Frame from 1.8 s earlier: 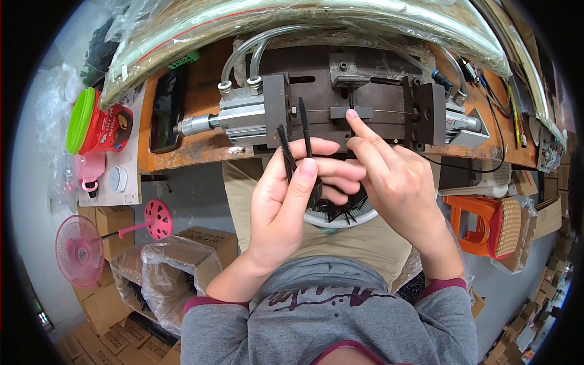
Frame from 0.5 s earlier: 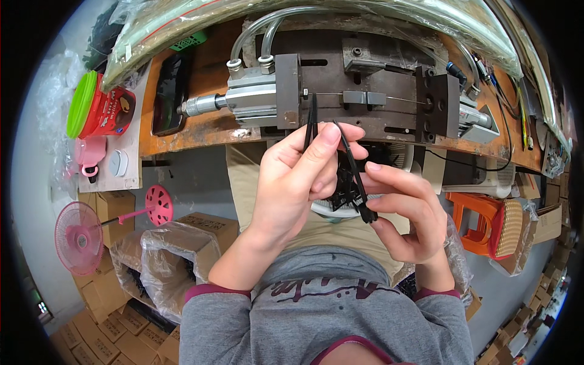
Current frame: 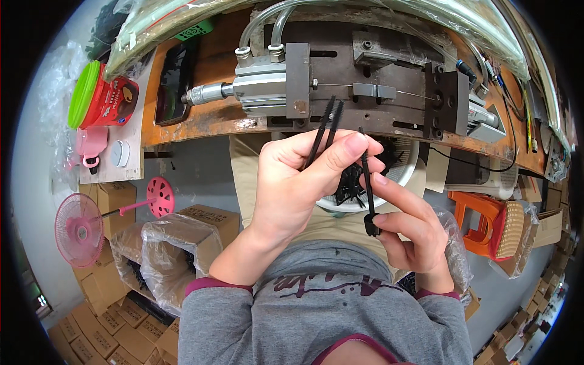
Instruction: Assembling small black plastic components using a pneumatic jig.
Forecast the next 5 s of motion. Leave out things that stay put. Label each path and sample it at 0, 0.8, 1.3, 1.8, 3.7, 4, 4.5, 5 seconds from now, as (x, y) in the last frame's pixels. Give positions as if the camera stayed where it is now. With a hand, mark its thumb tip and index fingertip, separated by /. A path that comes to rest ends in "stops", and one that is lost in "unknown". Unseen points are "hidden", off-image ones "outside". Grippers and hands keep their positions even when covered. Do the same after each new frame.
black plastic stem with cap: (369, 187) (374, 106) (376, 104) hidden hidden hidden hidden hidden
black plastic stem with cap: (320, 135) (319, 153) (328, 151) (377, 117) (379, 105) hidden hidden hidden
black plastic stem with cap: (332, 132) (333, 144) (337, 144) (330, 134) (419, 92) (375, 87) (377, 98) hidden
left hand: (354, 136)/(368, 141) (256, 110)/(364, 125) (261, 113)/(360, 116) (360, 201)/(342, 105) (355, 9)/outside outside outside (340, 57)/(351, 18)
right hand: (369, 226)/(378, 211) (383, 147)/(379, 128) (360, 204)/(370, 174) (385, 156)/(390, 142) (417, 137)/(423, 117) (378, 151)/(382, 134) (383, 137)/(390, 112) outside

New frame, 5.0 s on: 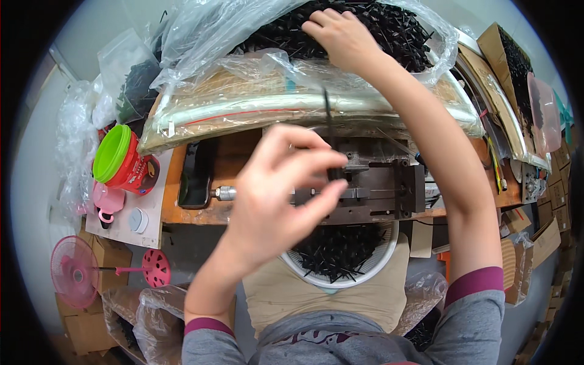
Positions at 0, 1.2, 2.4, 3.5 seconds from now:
black plastic stem with cap: (331, 137) (349, 194) (354, 185) hidden
black plastic stem with cap: hidden hidden (408, 171) (355, 184)
left hand: (330, 181)/(336, 158) (350, 245)/(351, 231) (354, 233)/(355, 220) (351, 232)/(355, 218)
right hand: (330, 42)/(309, 26) (373, 87)/(370, 59) (447, 170)/(444, 159) (355, 72)/(333, 62)

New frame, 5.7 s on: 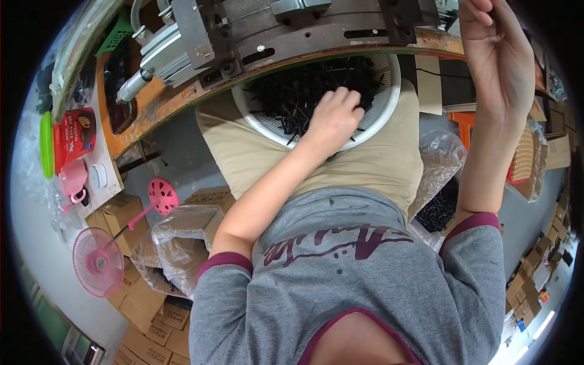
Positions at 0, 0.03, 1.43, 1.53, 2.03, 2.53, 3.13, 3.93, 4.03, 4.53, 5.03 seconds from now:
bunch of black plastic stems: hidden hidden (470, 26) (465, 29) (452, 31) (459, 25) (464, 35) (466, 60) (474, 68) (445, 81) (433, 26)
black plastic stem with cap: hidden hidden hidden hidden (407, 41) (304, 3) (302, 5) hidden hidden hidden hidden
black plastic stem with cap: hidden hidden hidden hidden hidden hidden hidden outside outside (302, 9) hidden
black plastic stem with cap: hidden hidden hidden hidden hidden hidden hidden hidden hidden (428, 85) (376, 76)
left hand: (356, 122)/(358, 116) (359, 122)/(360, 116) (323, 76)/(319, 52) (322, 74)/(319, 48) (342, 82)/(339, 25) (325, 82)/(318, 51) (341, 69)/(331, 39) (329, 75)/(324, 49) (329, 70)/(320, 45) (376, 123)/(368, 47) (378, 143)/(384, 91)

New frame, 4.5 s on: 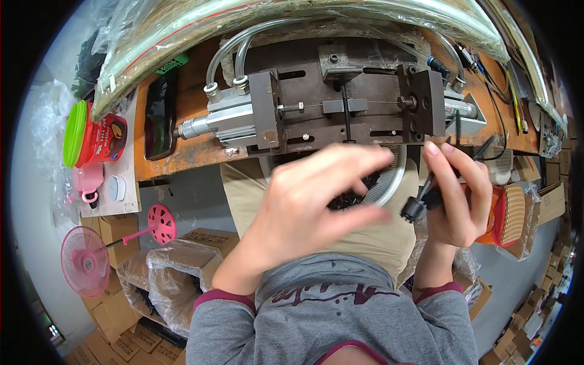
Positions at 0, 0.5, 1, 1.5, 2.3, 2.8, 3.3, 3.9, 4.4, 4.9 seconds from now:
bunch of black plastic stems: (438, 182) (438, 144) (459, 170) (401, 197) hidden hidden hidden hidden hidden hidden
black plastic stem with cap: (423, 193) (392, 196) (345, 99) (347, 122) hidden hidden hidden hidden hidden hidden
black plastic stem with cap: hidden hidden hidden hidden (345, 99) (336, 131) (333, 172) (398, 295) hidden hidden
black plastic stem with cap: hidden hidden hidden hidden (453, 163) (349, 110) (348, 107) hidden hidden hidden
left hand: (383, 213)/(388, 158) (383, 229)/(394, 197) (348, 160)/(351, 140) (388, 214)/(394, 177) (348, 162)/(349, 142) (339, 184)/(338, 161) (335, 229)/(330, 201) (363, 309)/(375, 302) unknown
right hand: (429, 174)/(434, 146) (399, 150)/(400, 130) (441, 155)/(464, 159) (392, 169)/(389, 135) (448, 189)/(473, 124) (359, 169)/(359, 152) (354, 154)/(356, 140) (534, 90)/(524, 91) (462, 132)/(444, 122) (445, 139)/(439, 116)

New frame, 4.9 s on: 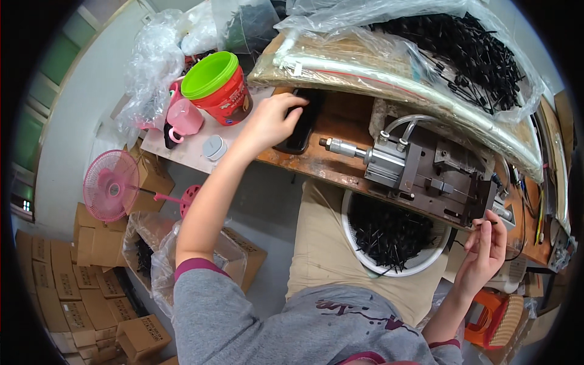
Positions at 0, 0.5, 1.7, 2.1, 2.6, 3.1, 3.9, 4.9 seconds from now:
thin black plastic stem: hidden (466, 238) (474, 242) (468, 243) (450, 243) (426, 247) (422, 245) (442, 178)
thin dark rod tool: hidden hidden hidden (276, 106) (386, 189) (390, 231) (398, 245) hidden
left hand: (300, 108)/(303, 101) (327, 66)/(320, 49) (271, 62)/(271, 55) (289, 112)/(274, 103) (390, 192)/(391, 195) (416, 211)/(399, 227) (419, 214)/(402, 230) (430, 220)/(434, 208)
right hand: (487, 225)/(489, 211) (463, 238)/(466, 229) (476, 246)/(475, 236) (471, 244)/(471, 234) (447, 243)/(451, 237) (423, 256)/(432, 251) (422, 252)/(430, 251) (458, 237)/(460, 229)

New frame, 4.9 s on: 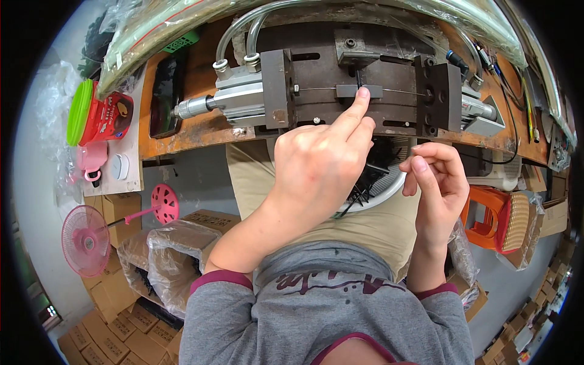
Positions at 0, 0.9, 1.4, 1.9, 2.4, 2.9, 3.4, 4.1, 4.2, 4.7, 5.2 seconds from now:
small bunch of black plastic stems: hidden hidden hidden outside hidden (392, 94) (462, 160) (431, 186) (413, 201) (472, 176) (421, 129)
black plastic stem with cap: hidden hidden hidden hidden hidden (376, 105) (363, 97) (361, 101) (361, 101) hidden hidden
black plastic stem with cap: hidden hidden hidden hidden hidden hidden hidden (426, 140) (404, 140) (360, 86) (359, 85)
left hand: (363, 146)/(361, 128) (150, 60)/(146, 54) (170, 51)/(156, 48) (188, 140)/(153, 121) (243, 177)/(207, 159) (369, 165)/(358, 97) (362, 159)/(366, 136) (386, 177)/(386, 140) (394, 193)/(397, 155) (360, 151)/(365, 130) (361, 152)/(363, 131)
right hand: (415, 161)/(416, 146) (448, 167)/(431, 148) (447, 169)/(451, 141) outside outside (381, 120)/(376, 80) (430, 125)/(468, 115) (419, 172)/(426, 147) (402, 180)/(403, 151) (466, 202)/(465, 114) (407, 167)/(426, 143)

